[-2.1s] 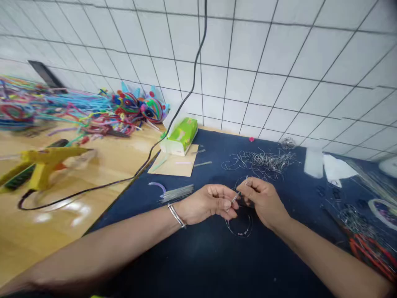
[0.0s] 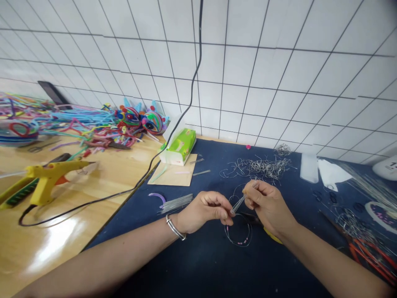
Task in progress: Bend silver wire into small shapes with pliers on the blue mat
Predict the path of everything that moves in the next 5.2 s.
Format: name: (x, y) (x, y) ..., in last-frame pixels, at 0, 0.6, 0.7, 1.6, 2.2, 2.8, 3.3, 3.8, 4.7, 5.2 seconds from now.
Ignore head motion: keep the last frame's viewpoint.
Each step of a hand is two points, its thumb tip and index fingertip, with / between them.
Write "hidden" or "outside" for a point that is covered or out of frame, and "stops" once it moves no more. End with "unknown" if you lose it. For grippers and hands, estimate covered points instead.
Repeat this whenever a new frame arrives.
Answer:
small bundle of silver wires: (239, 203) (237, 205) (237, 205) (232, 211) (232, 208) (238, 209) (240, 216) (238, 215) (233, 227) (232, 229)
left hand: (229, 215)/(230, 211) (231, 224)/(228, 217) (230, 223)/(227, 218) (233, 219)/(231, 221) (233, 214)/(231, 219) (231, 219)/(232, 224) (230, 230)/(231, 236) (235, 226)/(236, 230) (235, 225)/(238, 226) (237, 225)/(237, 226)
right hand: (248, 189)/(248, 194) (243, 193)/(243, 199) (244, 193)/(244, 199) (235, 203)/(237, 209) (233, 204)/(235, 209) (238, 207)/(241, 210) (243, 212)/(246, 214) (240, 206)/(242, 208) (233, 212)/(235, 213) (234, 212)/(236, 213)

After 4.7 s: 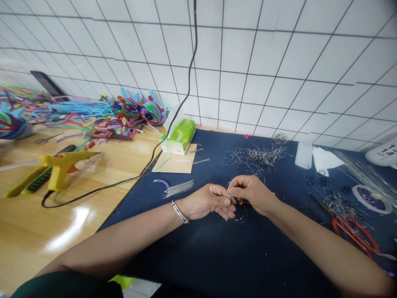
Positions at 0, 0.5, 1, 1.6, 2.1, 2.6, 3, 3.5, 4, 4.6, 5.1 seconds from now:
small bundle of silver wires: (229, 204) (229, 205) (228, 200) (227, 203) (229, 200) (227, 196) (227, 196) (221, 178) stops
left hand: (231, 202)/(234, 203) (232, 201)/(233, 204) (231, 197)/(232, 200) (231, 197)/(233, 202) (232, 199)/(232, 201) (231, 196)/(231, 199) (232, 195)/(231, 199) (223, 177)/(223, 180) stops
right hand: (229, 191)/(231, 193) (230, 191)/(232, 193) (230, 189)/(230, 190) (231, 190)/(233, 191) (231, 188)/(233, 190) (230, 187)/(231, 189) (230, 188)/(231, 190) (243, 170)/(241, 170) (248, 162)/(245, 163) (246, 161)/(246, 163) (258, 150)/(255, 150)

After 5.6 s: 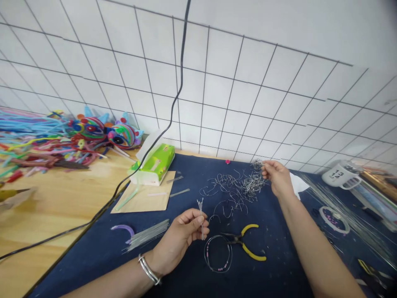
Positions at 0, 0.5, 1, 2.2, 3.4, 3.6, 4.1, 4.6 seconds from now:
tangled clump of bent silver wires: (252, 183) (262, 189) (262, 193) (267, 183) (258, 190) stops
single silver wire piece: hidden hidden hidden hidden hidden hidden (252, 183) (215, 211)
right hand: (267, 164)/(264, 163) (279, 165)/(277, 165) (264, 189)/(261, 184) (274, 183)/(272, 175) (249, 192)/(248, 190) (250, 192)/(247, 191) (252, 184)/(251, 184) (220, 209)/(219, 210)

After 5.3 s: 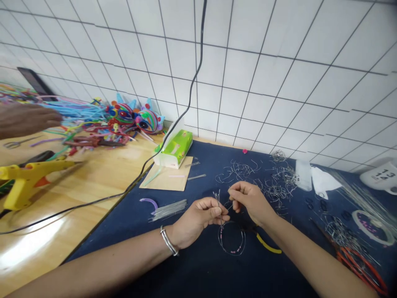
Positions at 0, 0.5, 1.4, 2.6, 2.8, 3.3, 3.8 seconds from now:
single silver wire piece: (228, 204) (227, 205) (231, 202) (222, 212) (223, 215) (222, 217) hidden
right hand: (232, 191)/(231, 193) (230, 194)/(227, 195) (234, 191)/(231, 186) (222, 202)/(224, 203) (223, 203)/(225, 203) (221, 203)/(226, 206) (219, 205)/(217, 203)

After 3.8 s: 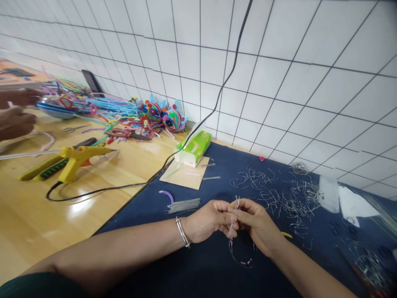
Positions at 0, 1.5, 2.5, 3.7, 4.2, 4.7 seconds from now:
small bundle of silver wires: (234, 219) (236, 221) (239, 211) (242, 204) (243, 209) (242, 212)
left hand: (237, 217)/(238, 222) (241, 227)/(242, 226) (240, 216)/(245, 224) (236, 213)/(237, 223) (239, 215)/(238, 224) (240, 219)/(240, 230)
right hand: (236, 210)/(234, 208) (238, 211)/(241, 216) (243, 208)/(243, 209) (244, 209)/(242, 215) (248, 210)/(248, 215) (245, 215)/(239, 216)

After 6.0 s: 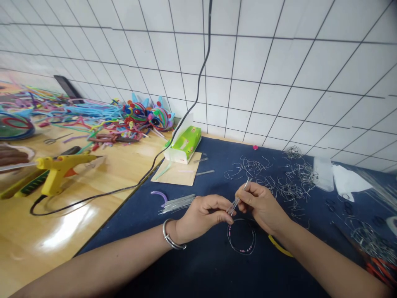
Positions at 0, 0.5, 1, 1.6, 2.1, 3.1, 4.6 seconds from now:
small bundle of silver wires: (239, 198) (238, 199) (238, 199) (240, 201) (238, 206) stops
left hand: (232, 219)/(232, 213) (231, 218)/(230, 212) (231, 220)/(231, 214) (233, 222)/(230, 215) (230, 205)/(234, 217) (233, 216)/(229, 217) (234, 215)/(232, 217)
right hand: (239, 192)/(240, 197) (239, 194)/(239, 197) (237, 199)/(238, 199) (238, 199)/(239, 202) (237, 204)/(238, 207) (233, 206)/(234, 210) (238, 202)/(238, 208)

